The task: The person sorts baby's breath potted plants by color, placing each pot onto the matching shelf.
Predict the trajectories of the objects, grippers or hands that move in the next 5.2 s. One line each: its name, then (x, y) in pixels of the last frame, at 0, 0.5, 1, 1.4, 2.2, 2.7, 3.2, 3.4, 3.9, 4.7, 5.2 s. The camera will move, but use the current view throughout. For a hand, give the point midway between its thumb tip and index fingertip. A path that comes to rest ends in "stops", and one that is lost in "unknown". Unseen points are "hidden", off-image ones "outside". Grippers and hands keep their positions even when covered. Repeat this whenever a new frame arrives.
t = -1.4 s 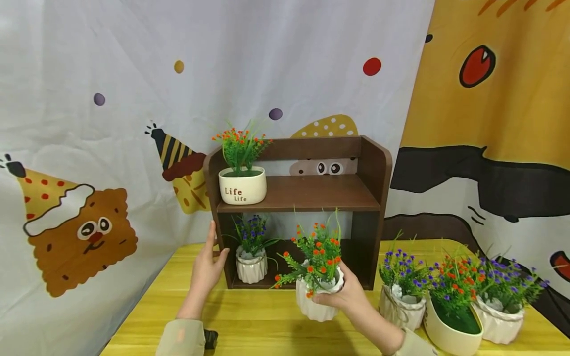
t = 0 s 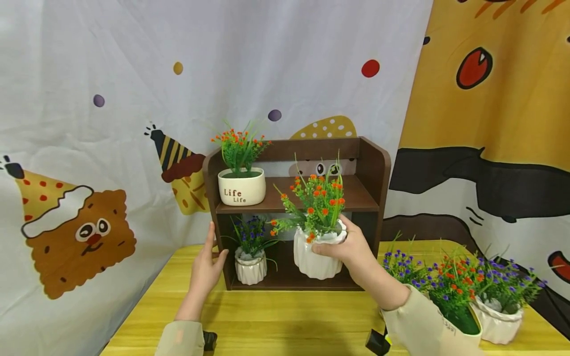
white ribbed pot with orange flowers: (320, 247) (322, 210) (316, 181) (309, 172) (297, 160) (292, 163) (292, 166) (291, 168) (289, 174) (287, 178) (286, 181)
right hand: (318, 230) (322, 197) (314, 168) (308, 156) (297, 144) (293, 147) (291, 153) (291, 156) (289, 161) (287, 165) (288, 168)

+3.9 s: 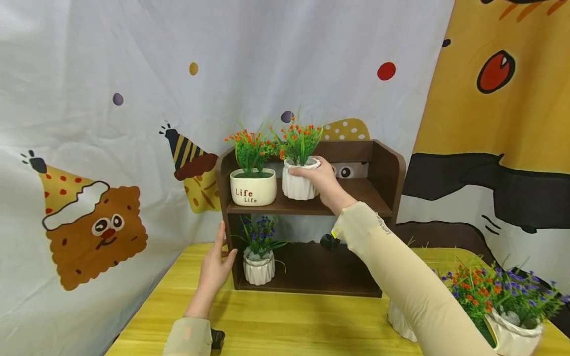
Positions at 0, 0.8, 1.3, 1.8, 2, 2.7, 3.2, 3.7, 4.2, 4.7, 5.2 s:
right hand: (301, 162) (299, 167) (299, 169) (300, 170) (299, 171) (319, 179) (350, 210) (347, 289) (372, 339) (411, 350) (430, 336)

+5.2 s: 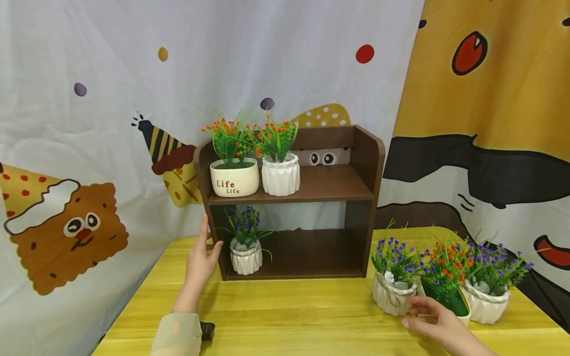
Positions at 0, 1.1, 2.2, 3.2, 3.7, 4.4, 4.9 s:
white ribbed pot with purple flowers and twine: (394, 290) (394, 290) (385, 283) (385, 282) (380, 281) (372, 282) (365, 286)
right hand: (410, 309) (402, 305) (389, 277) (385, 277) (383, 275) (369, 274) (364, 278)

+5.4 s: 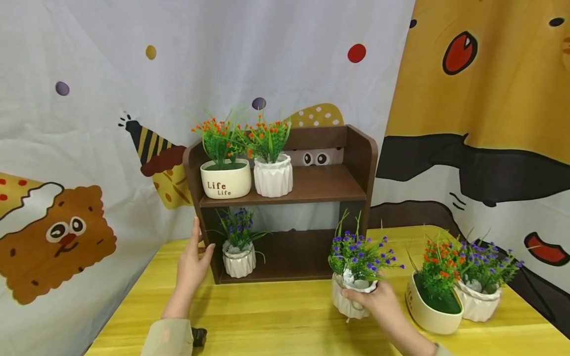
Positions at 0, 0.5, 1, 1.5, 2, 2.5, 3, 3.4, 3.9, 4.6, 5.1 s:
white ribbed pot with purple flowers and twine: (354, 290) (336, 288) (324, 283) (316, 282) (306, 280) (303, 276) (298, 270) (292, 262) (286, 257) (282, 252) (279, 253)
right hand: (351, 280) (336, 276) (328, 271) (320, 269) (314, 270) (308, 264) (303, 259) (294, 251) (288, 244) (285, 239) (282, 240)

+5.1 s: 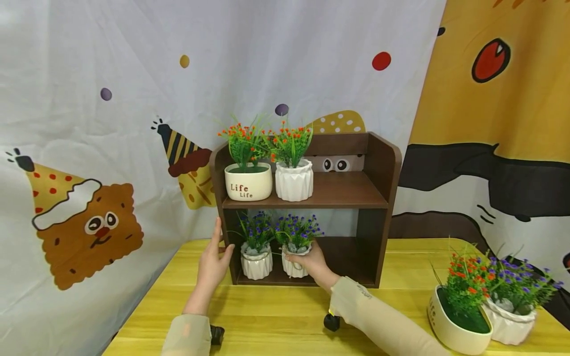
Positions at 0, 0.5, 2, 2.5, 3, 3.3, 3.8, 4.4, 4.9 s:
oval cream Life pot with orange flowers: (460, 320) (460, 320) (460, 320) (460, 320) (460, 320) (460, 320) (460, 320) (458, 319) (449, 313)
right hand: (299, 245) (297, 245) (309, 256) (346, 278) (392, 305) (429, 316) (483, 329) (478, 325) (462, 311)

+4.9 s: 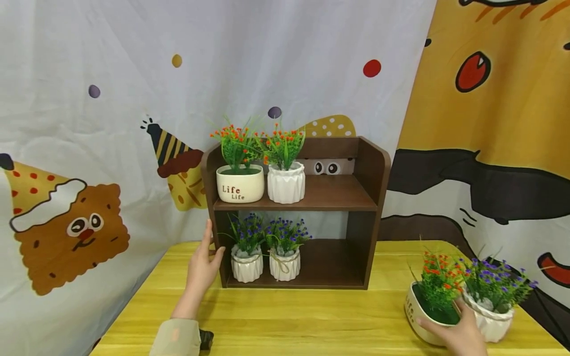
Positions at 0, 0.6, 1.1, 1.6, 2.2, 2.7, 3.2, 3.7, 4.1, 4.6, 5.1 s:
oval cream Life pot with orange flowers: (435, 312) (428, 309) (418, 303) (406, 298) (394, 287) (385, 268) (374, 255) (364, 241) (361, 227) (357, 212) (349, 200)
right hand: (446, 311) (442, 310) (433, 306) (422, 298) (402, 291) (394, 274) (381, 261) (368, 242) (366, 228) (361, 211) (354, 200)

